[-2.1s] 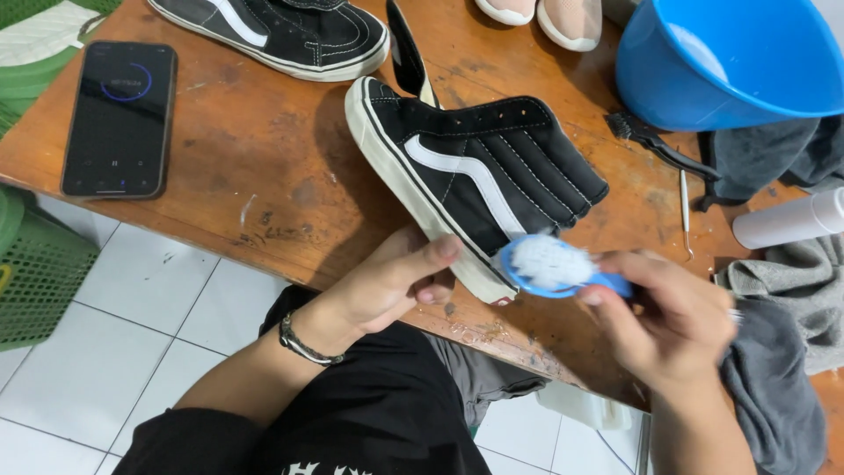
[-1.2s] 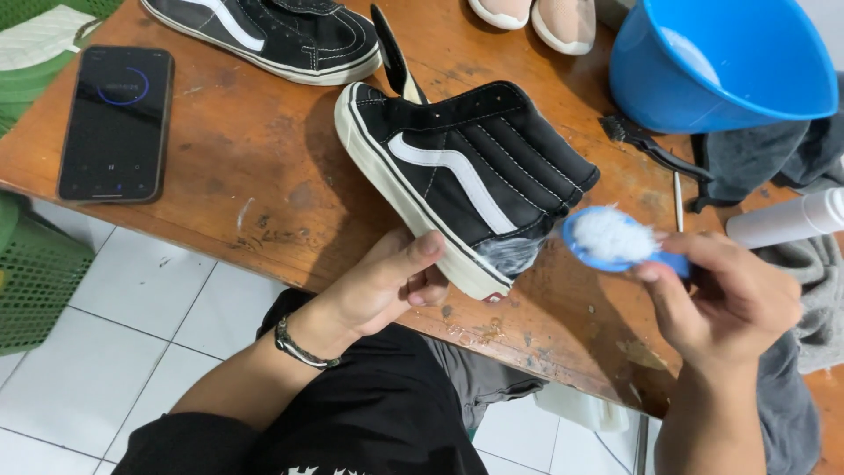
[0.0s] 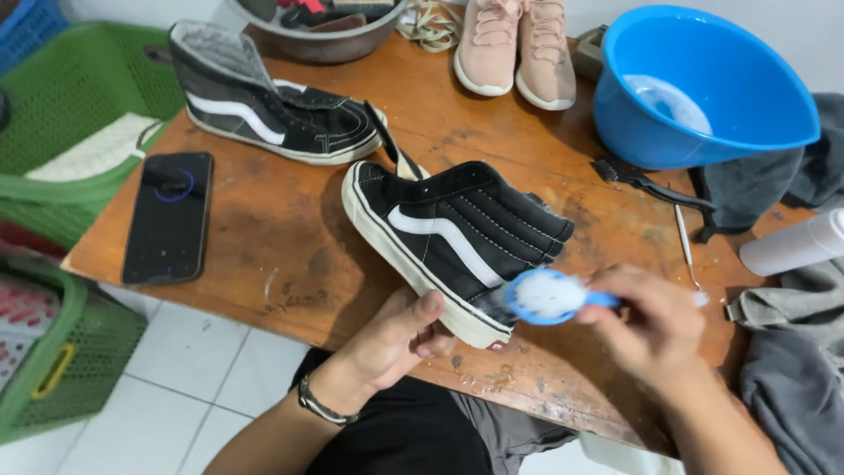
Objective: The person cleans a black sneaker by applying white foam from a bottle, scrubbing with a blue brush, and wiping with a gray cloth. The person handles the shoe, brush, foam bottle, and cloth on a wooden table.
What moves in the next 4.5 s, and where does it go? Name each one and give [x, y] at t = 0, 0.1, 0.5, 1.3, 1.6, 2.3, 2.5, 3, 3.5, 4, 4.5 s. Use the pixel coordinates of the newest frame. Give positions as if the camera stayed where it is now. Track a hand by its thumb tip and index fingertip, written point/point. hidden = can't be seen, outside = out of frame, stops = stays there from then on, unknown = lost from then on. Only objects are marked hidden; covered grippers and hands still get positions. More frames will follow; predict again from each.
black high-top sneaker: [452, 244] [450, 244] [459, 252] [432, 241] [413, 239] [468, 257] [459, 257] stops
blue scrubbing brush: [587, 298] [613, 292] [570, 330] [538, 316] [536, 334] [533, 332] [561, 315] [559, 303] [563, 294] [564, 298] [557, 312]
left hand: [439, 298]/[460, 314] [438, 298]/[468, 306] [421, 296]/[473, 285] [380, 269]/[461, 273] [346, 271]/[451, 286] [401, 275]/[488, 258] [392, 278]/[488, 289] [392, 277]/[484, 293] [393, 280]/[493, 296] [395, 280]/[491, 286] [398, 277]/[486, 286]
right hand: [580, 317]/[589, 292] [601, 308]/[614, 283] [579, 346]/[574, 339] [542, 325]/[527, 309] [551, 339]/[523, 323] [538, 342]/[525, 342] [562, 326]/[556, 331] [560, 313]/[557, 322] [562, 304]/[556, 313] [560, 308]/[562, 317] [556, 325]/[548, 318]

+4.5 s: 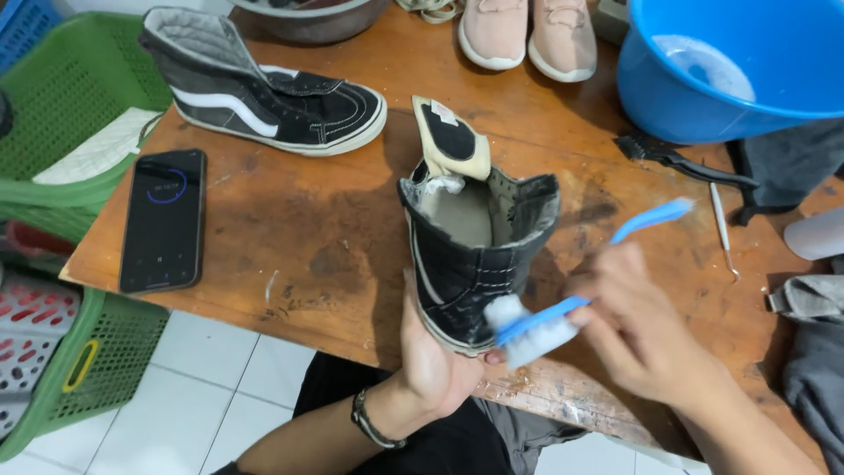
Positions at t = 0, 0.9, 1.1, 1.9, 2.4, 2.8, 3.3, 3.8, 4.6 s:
black high-top sneaker: [472, 247] [463, 241] [460, 238] [462, 236] [464, 235] [469, 229] stops
blue scrubbing brush: [578, 303] [570, 294] [586, 295] [575, 295] [603, 291] [583, 268] [568, 295] [559, 307] [558, 315]
left hand: [407, 269]/[501, 276] [403, 265]/[494, 293] [399, 262]/[488, 305] [396, 263]/[490, 293] [395, 261]/[497, 298] [402, 258]/[500, 288] [397, 248]/[484, 276] [408, 254]/[488, 278] [402, 242]/[480, 233]
right hand: [577, 318]/[567, 309] [568, 303]/[562, 307] [582, 303]/[578, 311] [568, 308]/[571, 317] [607, 302]/[597, 301] [585, 270]/[580, 279] [569, 316]/[566, 296] [567, 333]/[560, 309] [566, 335]/[565, 310]

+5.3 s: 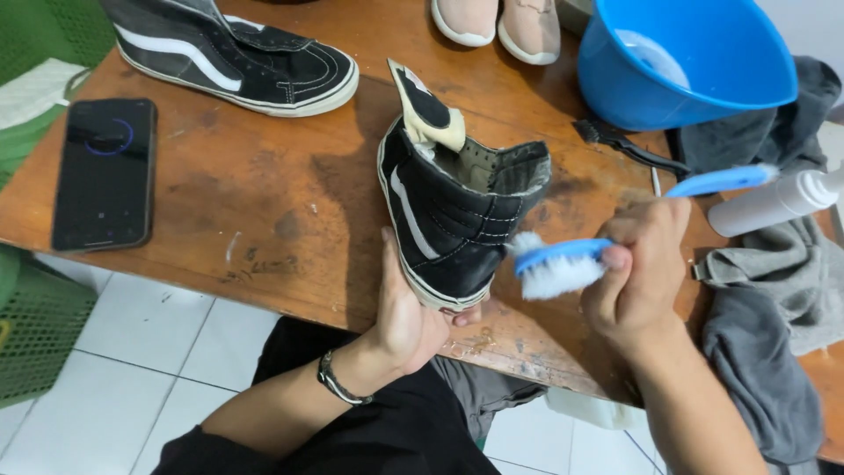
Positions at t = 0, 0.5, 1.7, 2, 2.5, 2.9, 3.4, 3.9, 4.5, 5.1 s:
blue scrubbing brush: [600, 247] [579, 243] [590, 268] [548, 277] [521, 278] [555, 273] [532, 280] [534, 268] [536, 270] [554, 249]
left hand: [386, 227]/[469, 253] [388, 228]/[464, 255] [383, 224]/[465, 243] [376, 217]/[464, 242] [371, 217]/[459, 238] [378, 223]/[464, 248] [376, 218]/[459, 243] [379, 217]/[462, 260] [382, 220]/[472, 251] [382, 220]/[462, 259]
right hand: [616, 261]/[596, 243] [593, 256]/[576, 238] [603, 288]/[586, 258] [563, 291]/[553, 278] [537, 285]/[527, 282] [582, 281]/[553, 268] [548, 281]/[533, 280] [549, 279]/[534, 266] [550, 255]/[538, 268] [575, 239]/[557, 250]

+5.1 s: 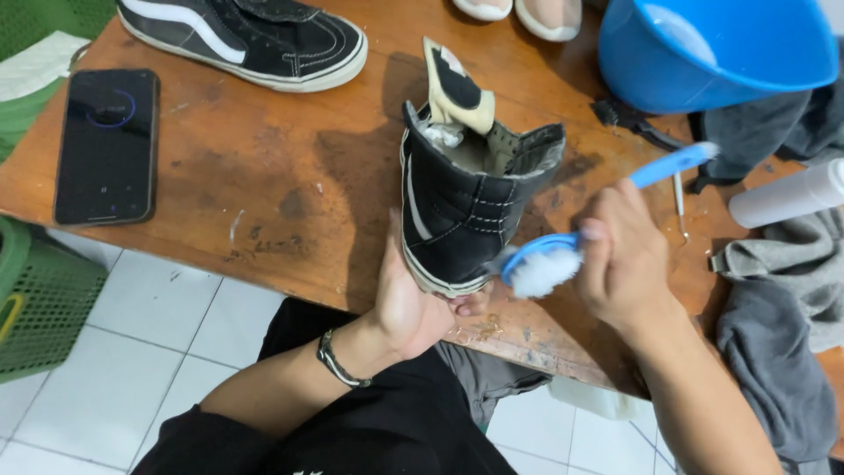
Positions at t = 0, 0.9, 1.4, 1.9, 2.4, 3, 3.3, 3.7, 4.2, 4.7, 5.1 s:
blue scrubbing brush: [574, 240] [581, 268] [556, 265] [564, 270] [591, 265] [554, 271] [564, 264] [561, 267] [539, 295] [594, 279] [593, 269]
left hand: [395, 203]/[476, 247] [397, 213]/[479, 240] [399, 211]/[487, 239] [403, 210]/[488, 242] [397, 212]/[484, 242] [402, 212]/[484, 240] [404, 212]/[491, 232] [400, 213]/[491, 238] [407, 206]/[482, 190] [406, 222]/[486, 240] [399, 217]/[484, 243]
right hand: [598, 230]/[576, 241] [608, 263]/[577, 265] [579, 262]/[555, 262] [586, 269]/[562, 269] [615, 264]/[587, 261] [570, 267]/[553, 269] [586, 267]/[569, 264] [583, 272]/[565, 272] [559, 292]/[539, 287] [622, 287]/[585, 277] [623, 267]/[588, 268]

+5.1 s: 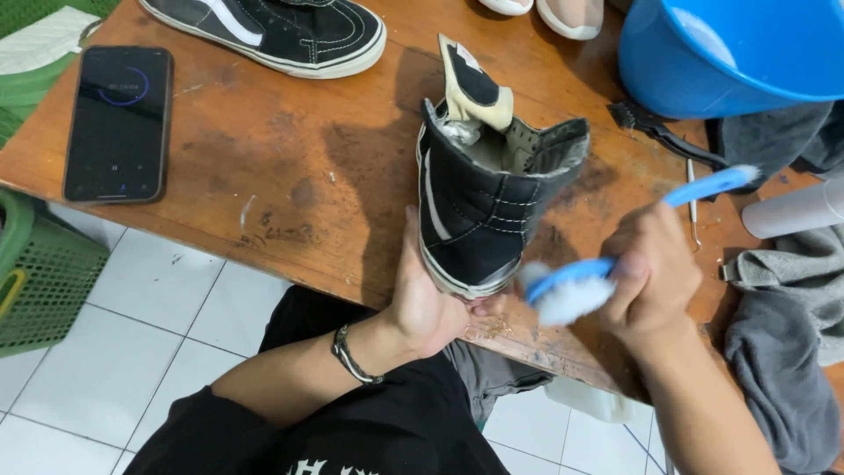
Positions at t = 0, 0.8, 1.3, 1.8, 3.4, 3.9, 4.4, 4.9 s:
blue scrubbing brush: [605, 267] [591, 260] [626, 282] [598, 254] [671, 195] stops
light gray cloth: [796, 269] [796, 269] [796, 269] [796, 269] hidden hidden hidden [529, 279]
left hand: [410, 207]/[495, 237] [413, 209]/[504, 251] [419, 208]/[509, 235] [412, 210]/[510, 243] [409, 208]/[520, 253] [403, 207]/[505, 270] [405, 205]/[503, 267] [415, 207]/[504, 208]
right hand: [636, 265]/[599, 265] [624, 262]/[600, 261] [668, 284]/[627, 274] [637, 262]/[611, 256] unknown

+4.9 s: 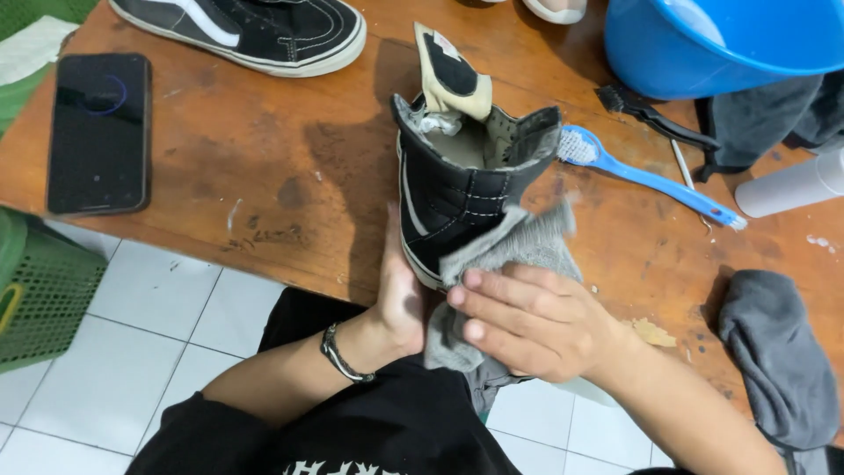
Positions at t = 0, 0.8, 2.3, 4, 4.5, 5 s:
black high-top sneaker: [464, 178] [466, 180] [467, 178] [449, 186] [433, 175] [481, 179]
light gray cloth: [508, 270] [506, 280] [514, 279] [572, 251] stops
white foam bottle: [793, 185] [793, 185] [793, 185] [793, 185] [790, 196] [787, 206]
left hand: [398, 203]/[488, 200] [395, 192]/[479, 188] [399, 203]/[471, 188] [405, 208]/[487, 236] [406, 213]/[494, 215] [430, 201]/[517, 223]
right hand: [492, 334]/[470, 327] [485, 309]/[479, 315] [494, 297]/[484, 297] [800, 142]/[839, 123] unknown

